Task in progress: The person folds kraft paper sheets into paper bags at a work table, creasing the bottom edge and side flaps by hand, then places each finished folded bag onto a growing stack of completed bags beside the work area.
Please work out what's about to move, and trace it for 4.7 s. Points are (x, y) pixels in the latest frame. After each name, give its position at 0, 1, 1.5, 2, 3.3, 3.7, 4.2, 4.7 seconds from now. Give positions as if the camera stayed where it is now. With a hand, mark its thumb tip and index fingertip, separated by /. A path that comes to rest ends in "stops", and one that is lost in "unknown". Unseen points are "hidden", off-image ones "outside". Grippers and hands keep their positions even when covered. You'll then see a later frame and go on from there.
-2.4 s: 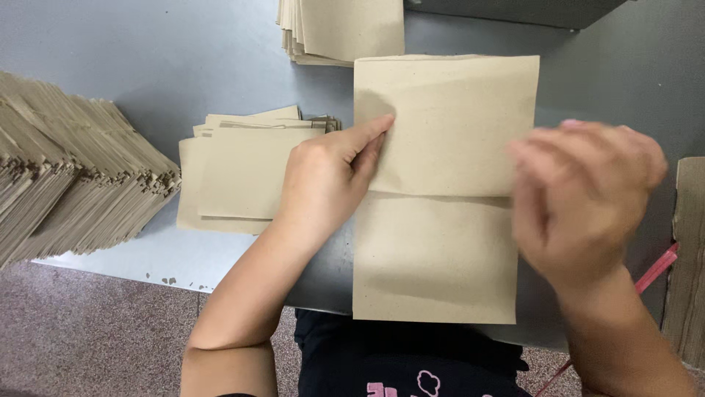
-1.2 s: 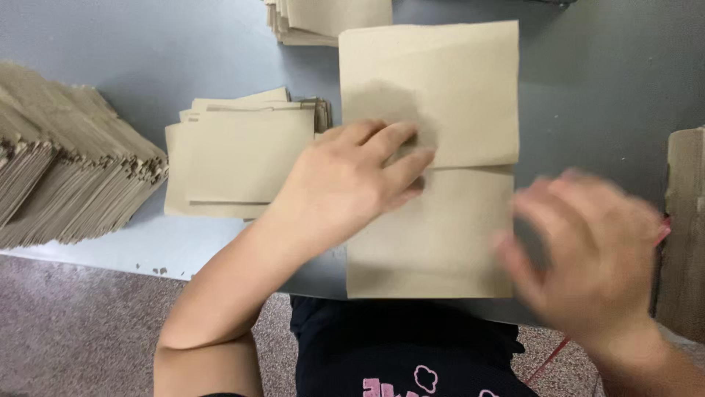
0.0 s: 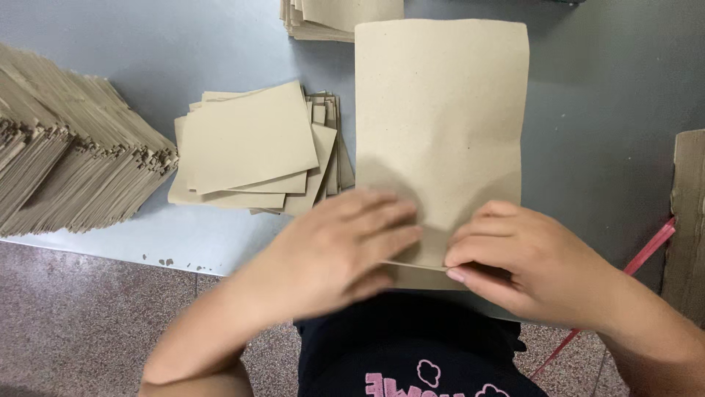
kraft paper sheet: (439, 146) (436, 104) (433, 94) (443, 96) (242, 144) stops
kraft paper sheet: hidden (428, 232) (428, 232) (428, 232) (444, 153) stops
left hand: (382, 284)/(414, 232) (385, 121)/(370, 91) (375, 100)/(366, 100) (405, 166)/(373, 95) (287, 231)/(282, 214) (385, 316)/(395, 267) (382, 312)/(396, 274) (372, 272)/(401, 252)
right hand: (450, 279)/(448, 268) (496, 136)/(530, 87) (499, 117)/(515, 90) (439, 213)/(449, 162) (445, 302)/(428, 268) (448, 312)/(431, 264) (453, 313)/(433, 265) (463, 309)/(441, 265)

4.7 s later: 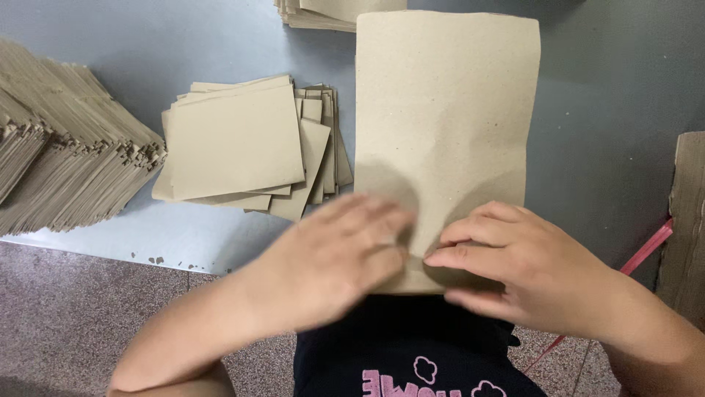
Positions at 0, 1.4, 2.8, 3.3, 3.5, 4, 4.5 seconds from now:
kraft paper sheet: (444, 149) (443, 91) (248, 135) (238, 140) stops
kraft paper sheet: hidden (430, 231) (439, 151) (444, 149) (444, 111) (441, 97) (440, 92)
left hand: (368, 269)/(397, 249) (405, 132)/(392, 85) (221, 186)/(245, 169) (377, 193)/(399, 179) (384, 136)/(393, 105) (373, 124)/(387, 104) (389, 130)/(384, 98)
right hand: (458, 306)/(437, 261) (496, 110)/(533, 61) (439, 292)/(428, 269) (492, 259)/(485, 220) (492, 169)/(507, 111) (506, 108)/(555, 68) (501, 96)/(536, 59)

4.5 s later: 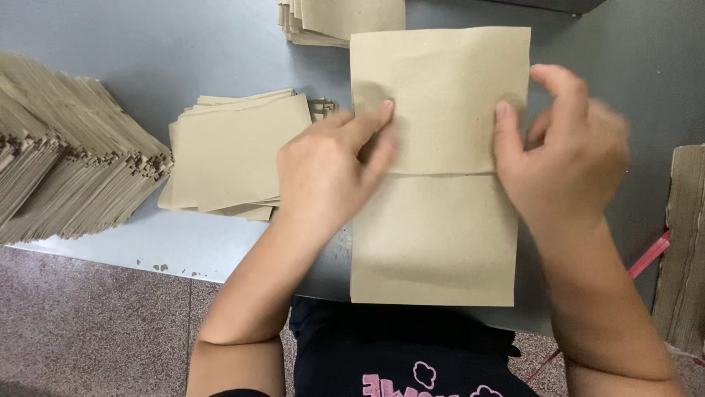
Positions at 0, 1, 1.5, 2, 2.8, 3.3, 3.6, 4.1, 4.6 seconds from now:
kraft paper sheet: (439, 104) (462, 102) (254, 154) (247, 156) stops
kraft paper sheet: (433, 241) (427, 207) (444, 156) (444, 160) (446, 161) (445, 158) (445, 164) (442, 103) (441, 110)
left hand: (390, 140)/(385, 109) (381, 169)/(424, 134) (268, 197)/(273, 181) (378, 303)/(407, 231) (386, 301)/(386, 270) (379, 307)/(400, 265) (374, 216)/(411, 195) (388, 145)/(371, 79) (390, 147)/(395, 108)
right hand: (500, 108)/(533, 72) (440, 310)/(432, 270) (439, 287)/(444, 276) (440, 307)/(438, 285) (451, 315)/(440, 283) (454, 298)/(444, 279) (504, 309)/(480, 286) (511, 147)/(567, 86) (521, 143)/(505, 141)

